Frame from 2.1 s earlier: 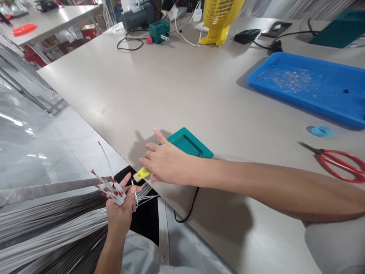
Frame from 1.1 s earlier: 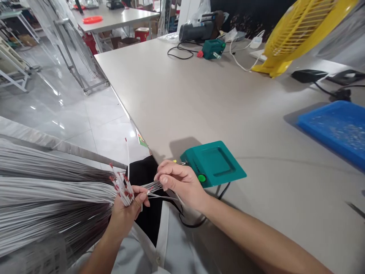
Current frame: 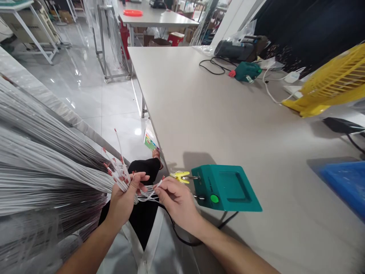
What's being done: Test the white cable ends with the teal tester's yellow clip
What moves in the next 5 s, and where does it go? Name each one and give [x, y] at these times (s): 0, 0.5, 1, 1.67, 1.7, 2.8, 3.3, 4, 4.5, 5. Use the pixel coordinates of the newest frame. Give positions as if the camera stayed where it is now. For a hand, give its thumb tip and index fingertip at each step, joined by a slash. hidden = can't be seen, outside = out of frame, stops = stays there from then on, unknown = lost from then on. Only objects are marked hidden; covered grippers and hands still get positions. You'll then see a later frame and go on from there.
bundle of white cables with red tips: [121, 183] [131, 189] [131, 191] [127, 189] [127, 189] [125, 185] [130, 186] [134, 188] [136, 189] [130, 186]
left hand: [142, 176]/[147, 175] [155, 186]/[155, 186] [152, 185]/[153, 197] [151, 194]/[150, 206] [150, 193]/[150, 205] [147, 186]/[147, 188] [153, 190]/[153, 191] [154, 191]/[154, 191] [153, 193]/[156, 197] [153, 191]/[150, 185]
right hand: [158, 187]/[157, 195] [163, 185]/[157, 182] [161, 185]/[158, 191] [154, 196]/[154, 197] [154, 195]/[154, 196] [163, 188]/[156, 187] [164, 186]/[160, 189] [162, 188]/[159, 190] [158, 195]/[154, 184] [160, 189]/[156, 193]

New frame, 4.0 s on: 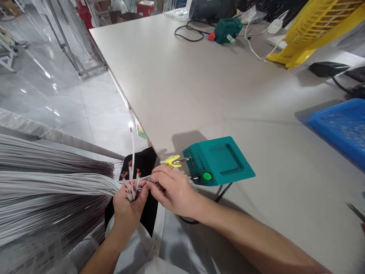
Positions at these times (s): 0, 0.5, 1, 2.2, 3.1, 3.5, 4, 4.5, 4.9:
bundle of white cables with red tips: [124, 189] [125, 189] [120, 187] [129, 177] [118, 182] [109, 186] [116, 185] [119, 188] [117, 189]
yellow clip: [173, 161] [173, 161] [173, 161] [160, 163] stops
left hand: [147, 185]/[147, 185] [146, 188]/[149, 191] [145, 185]/[142, 180] [153, 168]/[148, 157] [142, 174]/[140, 171] [136, 182]/[136, 185] [143, 179]/[142, 176] [145, 183]/[150, 183] [138, 179]/[144, 174]
right hand: [152, 182]/[149, 184] [148, 190]/[142, 180] [151, 182]/[150, 186] [174, 159]/[174, 164] [159, 174]/[154, 164] [136, 183]/[134, 184] [151, 168]/[146, 168] [141, 179]/[140, 184] [144, 179]/[142, 183]

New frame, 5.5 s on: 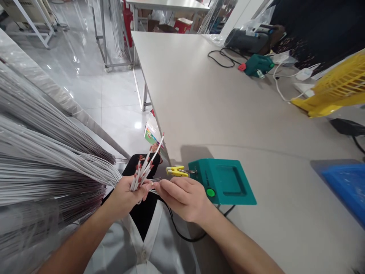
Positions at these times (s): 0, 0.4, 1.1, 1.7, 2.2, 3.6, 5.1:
bundle of white cables with red tips: [131, 182] [130, 181] [125, 181] [130, 182] [130, 182] [146, 176] [131, 181]
left hand: [152, 183]/[149, 197] [154, 181]/[155, 184] [151, 184]/[153, 186] [154, 185]/[157, 187] [154, 184]/[155, 184] [170, 176]/[168, 173] [157, 183]/[155, 183]
right hand: [161, 190]/[157, 191] [167, 177]/[160, 172] [153, 183]/[150, 183] [157, 186]/[155, 187] [158, 182]/[153, 180] [186, 169]/[188, 173] [172, 175]/[169, 178]

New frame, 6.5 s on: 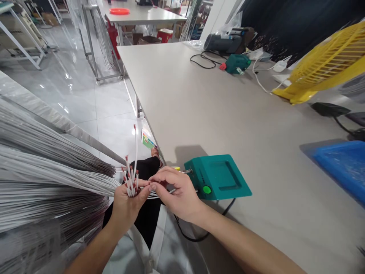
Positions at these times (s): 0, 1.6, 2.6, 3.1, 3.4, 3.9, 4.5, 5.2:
bundle of white cables with red tips: [127, 187] [120, 187] [129, 188] [132, 186] [134, 185] [137, 183] [144, 183] [143, 183]
yellow clip: [176, 169] [176, 169] [176, 169] [176, 169] [175, 168] [172, 173] stops
right hand: [155, 182]/[150, 183] [146, 187]/[146, 188] [156, 186]/[151, 180] [163, 190]/[165, 194] [177, 173]/[175, 166] [182, 177]/[182, 171] [181, 175]/[185, 172] [177, 183]/[173, 162]

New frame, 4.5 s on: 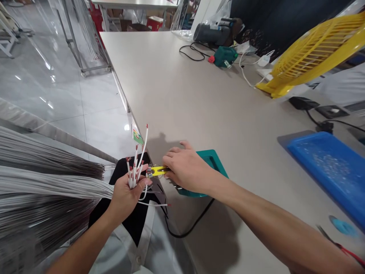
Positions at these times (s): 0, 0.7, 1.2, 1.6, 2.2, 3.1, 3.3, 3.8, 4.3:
bundle of white cables with red tips: [128, 183] [126, 183] [122, 188] [124, 192] [126, 186] [129, 185] [128, 186] [121, 193] [123, 192]
yellow clip: [157, 171] [156, 173] [152, 173] [150, 174] [156, 171] [157, 173] [157, 174] hidden hidden
left hand: [150, 178]/[147, 167] [147, 179]/[145, 169] [145, 183]/[144, 171] [144, 187]/[145, 176] [148, 181]/[146, 169] [148, 181]/[149, 174] [146, 182]/[147, 172] [142, 188]/[143, 176] [143, 188]/[144, 176]
right hand: [166, 172]/[170, 170] [162, 181]/[157, 160] [153, 182]/[150, 170] [155, 178]/[157, 182] [164, 178]/[164, 167] [161, 180]/[160, 161] [161, 181]/[156, 157] [143, 182]/[147, 183] [146, 183]/[150, 183]

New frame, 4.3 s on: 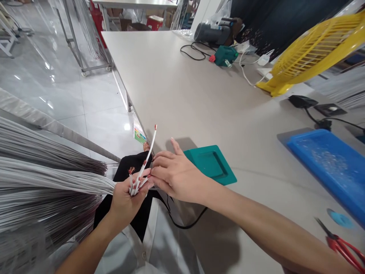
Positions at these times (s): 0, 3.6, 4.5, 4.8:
bundle of white cables with red tips: [131, 186] [127, 180] [116, 186] [111, 183]
right hand: [153, 177]/[156, 177] [138, 187]/[135, 178] [143, 184]/[140, 192] [151, 177]/[142, 177]

